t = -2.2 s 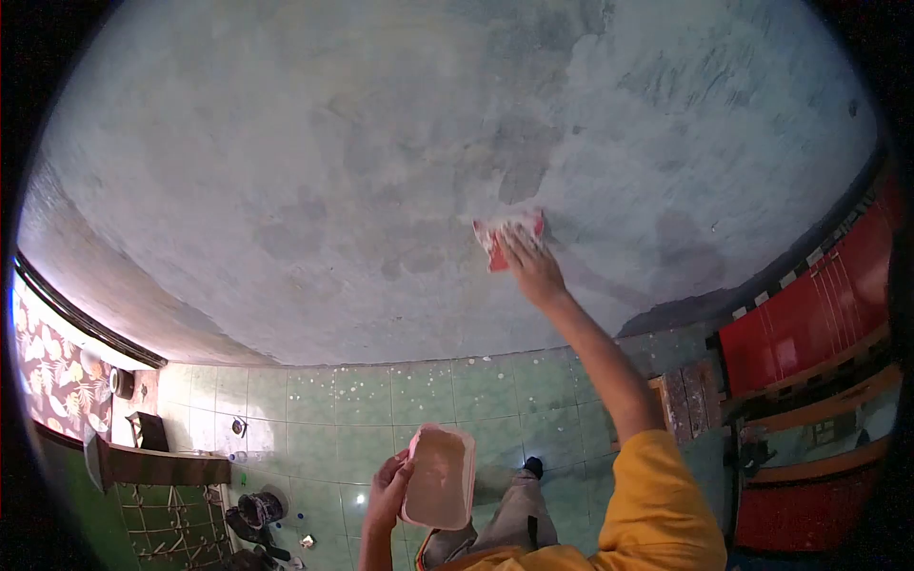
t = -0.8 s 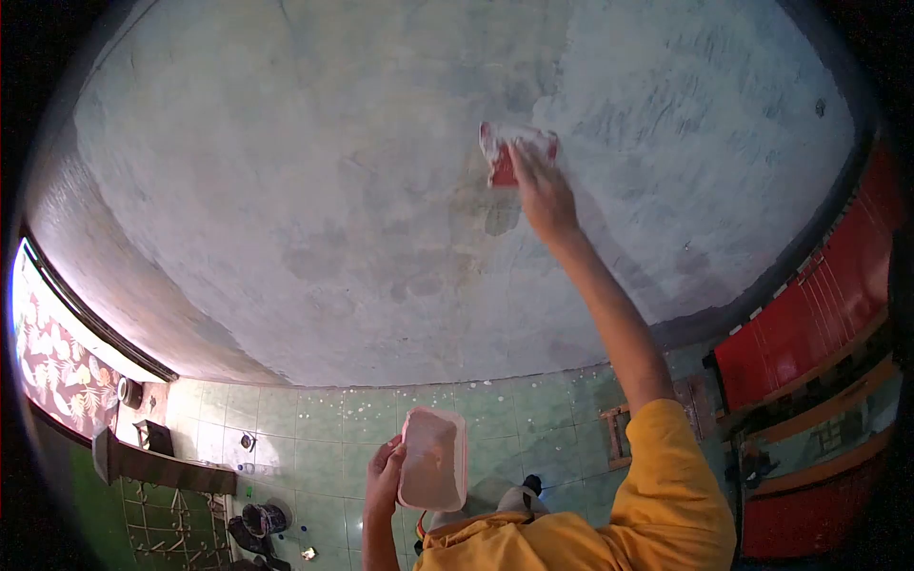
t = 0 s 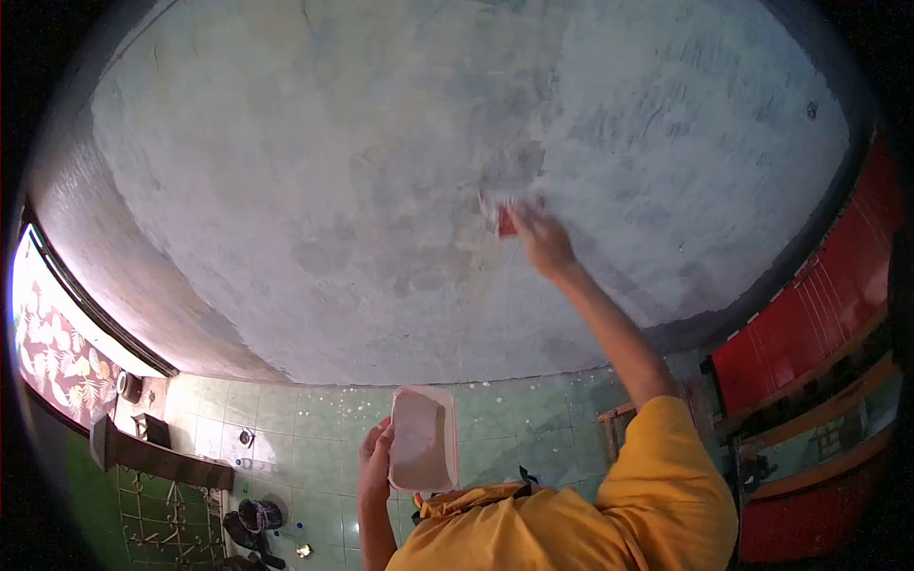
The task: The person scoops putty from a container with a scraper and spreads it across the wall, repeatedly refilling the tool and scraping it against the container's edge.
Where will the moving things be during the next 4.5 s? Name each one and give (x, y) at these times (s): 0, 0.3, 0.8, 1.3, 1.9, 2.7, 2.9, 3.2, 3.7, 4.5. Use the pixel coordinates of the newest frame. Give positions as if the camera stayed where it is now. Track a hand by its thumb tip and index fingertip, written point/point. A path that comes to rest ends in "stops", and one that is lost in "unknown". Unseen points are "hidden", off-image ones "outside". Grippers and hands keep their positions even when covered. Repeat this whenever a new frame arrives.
red putty scraper: (507, 213) (525, 162) (508, 160) (494, 311) (600, 375) (605, 392) (597, 385) (584, 324) (544, 150) (539, 171)
pink plastic putty container: (424, 438) (429, 438) (430, 438) (433, 412) (547, 397) (563, 398) (556, 396) (530, 381) (484, 363) (467, 359)
left hand: (390, 429)/(394, 420) (392, 427)/(397, 418) (394, 429)/(396, 417) (398, 415)/(394, 402) (527, 405)/(500, 384) (553, 410)/(527, 396) (535, 404)/(517, 390) (500, 388)/(488, 375) (452, 368)/(443, 357) (436, 362)/(428, 353)
right hand: (523, 227)/(513, 207) (538, 178)/(528, 153) (521, 179)/(509, 152) (506, 303)/(497, 303) (607, 377)/(611, 360) (615, 387)/(613, 382) (613, 375)/(605, 377) (600, 319)/(592, 319) (554, 173)/(544, 143) (557, 188)/(546, 164)

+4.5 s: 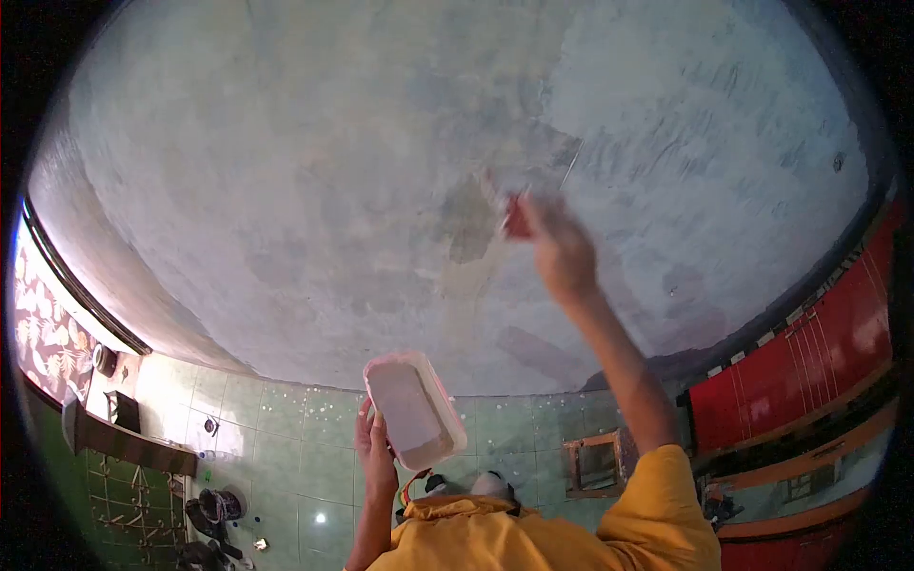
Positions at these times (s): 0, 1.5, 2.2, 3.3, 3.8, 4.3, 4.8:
red putty scraper: (520, 204) (540, 216) (501, 300) (489, 384) (488, 361) (460, 432) (457, 458)
pink plastic putty container: (414, 410) (420, 404) (420, 390) (416, 403) (404, 408) (410, 413) (410, 414)
left hand: (377, 413)/(373, 396) (383, 406)/(381, 389) (383, 393)/(380, 376) (373, 399)/(375, 379) (393, 391)/(380, 360) (420, 380)/(405, 374) (400, 381)/(399, 388)
right hand: (539, 227)/(529, 196) (560, 240)/(553, 207) (518, 297)/(508, 293) (483, 387)/(491, 371) (501, 354)/(507, 333) (466, 419)/(464, 406) (467, 440)/(457, 435)

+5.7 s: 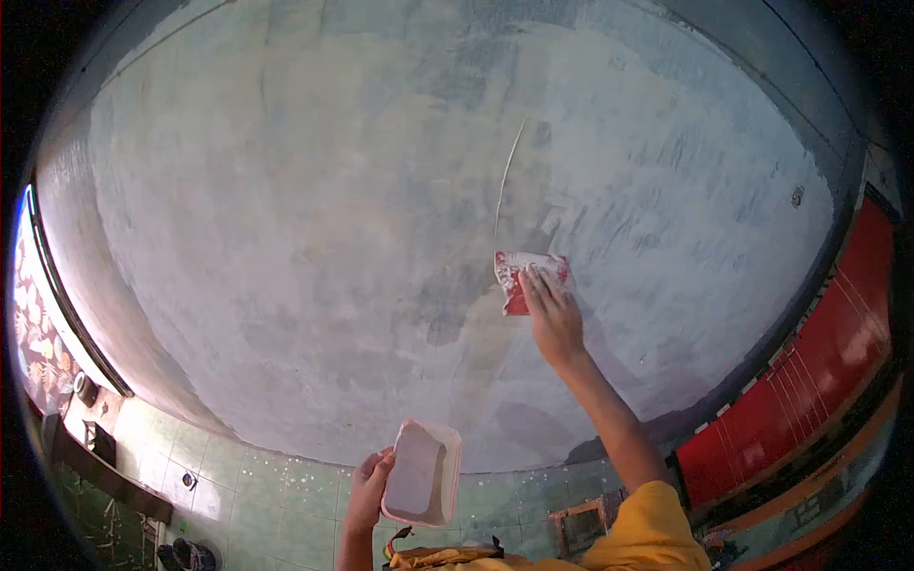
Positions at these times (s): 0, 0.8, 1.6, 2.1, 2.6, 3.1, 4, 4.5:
red putty scraper: (530, 280) (557, 91) (511, 199) (566, 140) (571, 90) (566, 126) (506, 284) (537, 290)
pink plastic putty container: (423, 473) (409, 480) (405, 478) (404, 475) (410, 475) (410, 478) stops
left hand: (390, 456)/(398, 452) (377, 462)/(383, 459) stops
right hand: (538, 292)/(529, 267) (580, 127)/(572, 94) (526, 219)/(511, 196) (574, 173)/(568, 136) (590, 114)/(577, 84) (592, 160)/(579, 129) (537, 290)/(520, 271) (552, 306)/(539, 284)

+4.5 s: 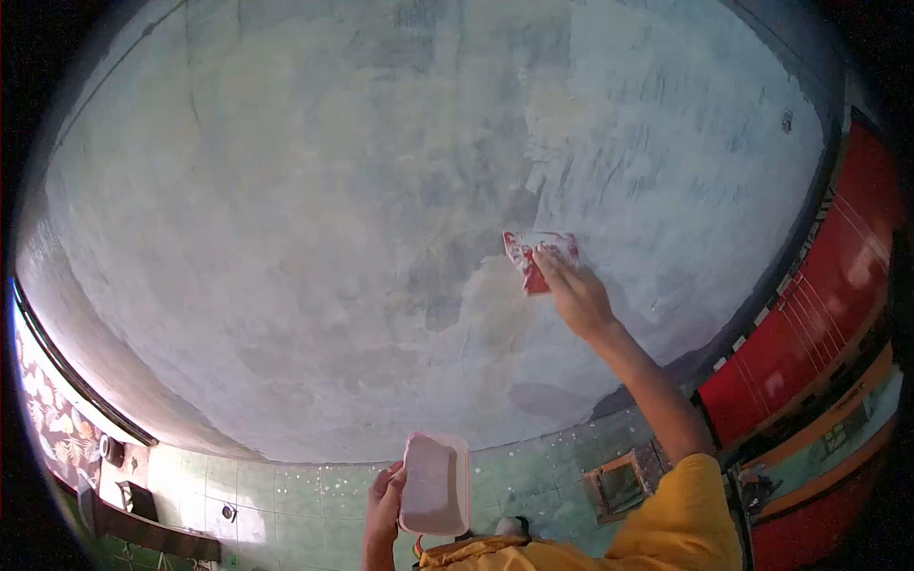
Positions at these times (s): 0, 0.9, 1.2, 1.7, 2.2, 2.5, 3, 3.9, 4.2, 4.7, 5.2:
red putty scraper: (538, 258) (512, 395) (562, 414) (545, 458) (566, 443) (563, 452) (583, 370) (555, 46) (532, 243) (551, 250) (538, 282)
pink plastic putty container: (434, 484) (455, 452) (482, 451) (524, 451) (545, 454) (533, 455) (519, 461) (488, 454) (481, 459) stops
left hand: (402, 474)/(406, 466) (416, 454)/(413, 434) (448, 458)/(432, 435) (511, 471)/(480, 454) (546, 468)/(502, 459) (527, 468)/(494, 460) (488, 477)/(470, 464) (457, 466)/(445, 456) (450, 472)/(438, 460) stops
right hand: (558, 273)/(540, 252) (532, 384)/(524, 383) (586, 409)/(577, 404) (556, 455)/(554, 438) (574, 445)/(571, 431) (571, 444)/(570, 441) (599, 352)/(588, 350) (580, 80)/(567, 53) (551, 251)/(536, 229) (575, 261)/(556, 244) (548, 300)/(535, 275)

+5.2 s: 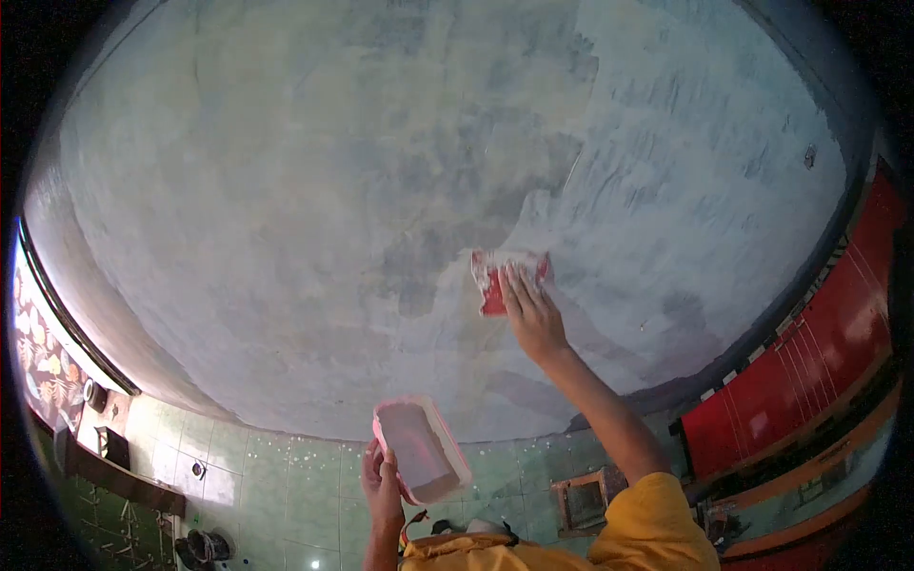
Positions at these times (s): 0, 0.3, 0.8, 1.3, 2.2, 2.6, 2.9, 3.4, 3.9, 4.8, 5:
red putty scraper: (507, 278) (535, 127) (569, 130) (551, 200) (550, 174) (591, 96) (538, 265) (527, 283) (537, 236) (503, 386) (509, 438)
pink plastic putty container: (421, 451) (418, 453) (412, 457) (417, 456) (416, 456) (422, 462) (420, 462) (425, 464) (431, 470) (434, 455) (447, 459)
left hand: (388, 453)/(380, 442) (384, 455)/(377, 442) (380, 460)/(371, 446) (385, 458)/(378, 444) (384, 460)/(377, 444) (391, 465)/(381, 452) (390, 468)/(379, 455) (395, 473)/(382, 461) (401, 479)/(387, 466) (402, 463)/(386, 447) (416, 467)/(397, 444)
right hand: (516, 299)/(503, 270) (570, 160)/(558, 121) (601, 162)/(585, 126) (583, 218)/(568, 189) (576, 195)/(557, 170) (615, 133)/(602, 103) (564, 268)/(548, 248) (539, 294)/(529, 269) (550, 253)/(541, 230) (523, 379)/(511, 379) (529, 431)/(520, 426)

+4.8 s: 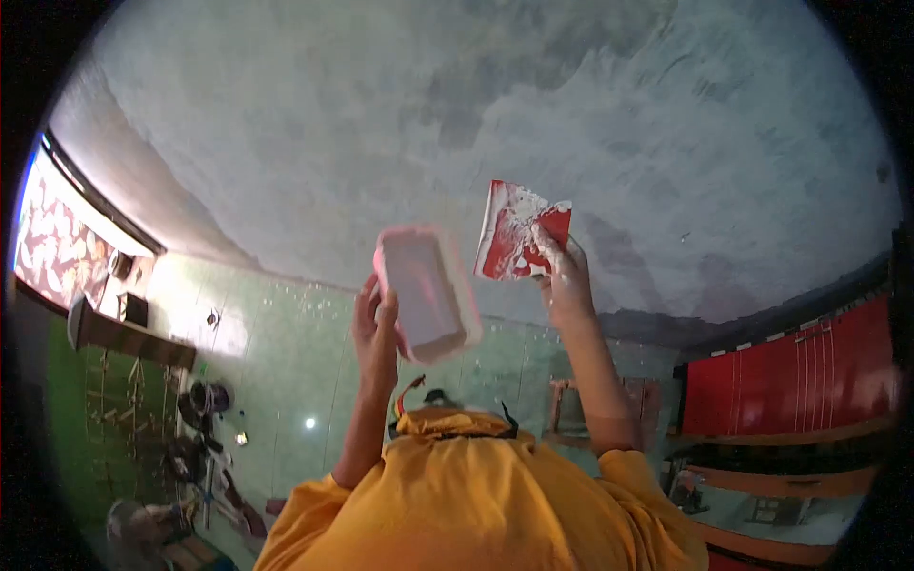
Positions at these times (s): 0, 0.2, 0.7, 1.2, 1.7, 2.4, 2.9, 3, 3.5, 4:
red putty scraper: (520, 231) (512, 289) (504, 334) (506, 350) (488, 361) (515, 352) (514, 338) (515, 335) hidden hidden
pink plastic putty container: (427, 293) (438, 297) (477, 333) (487, 352) (487, 350) (466, 352) (435, 371) (427, 379) (435, 347) (443, 333)
left hand: (389, 293)/(379, 277) (401, 297)/(389, 272) (455, 348)/(433, 317) (453, 359)/(448, 336) (453, 360)/(449, 336) (427, 352)/(425, 329) (387, 372)/(385, 341) (379, 380)/(382, 349) (378, 348)/(390, 324) (384, 334)/(400, 314)
right hand: (543, 228)/(531, 227) (535, 287)/(528, 280) (511, 344)/(518, 328) (513, 354)/(519, 332) (491, 360)/(497, 342) (531, 343)/(525, 337) (530, 334)/(524, 330) (537, 333)/(531, 328) unknown

